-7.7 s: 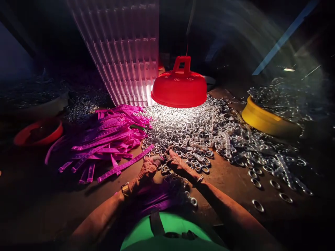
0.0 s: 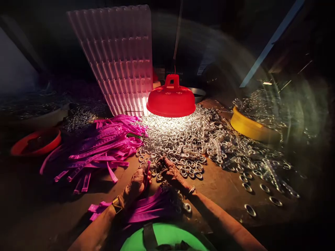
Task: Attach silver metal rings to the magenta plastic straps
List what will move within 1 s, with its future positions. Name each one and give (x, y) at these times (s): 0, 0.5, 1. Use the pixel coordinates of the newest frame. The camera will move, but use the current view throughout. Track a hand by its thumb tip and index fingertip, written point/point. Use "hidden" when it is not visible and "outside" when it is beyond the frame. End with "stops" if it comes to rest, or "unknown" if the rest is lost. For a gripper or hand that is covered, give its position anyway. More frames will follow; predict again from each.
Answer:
magenta plastic strap: (147, 169) (152, 167) (151, 177)
silver metal ring: (159, 165) (157, 165) (156, 172)
left hand: (147, 167)/(149, 169) (153, 169)/(152, 171) (158, 177)/(156, 183)

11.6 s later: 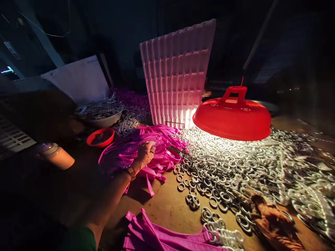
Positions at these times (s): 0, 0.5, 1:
left hand: (154, 148)/(155, 144) (154, 149)/(157, 146) (157, 166)/(161, 166)

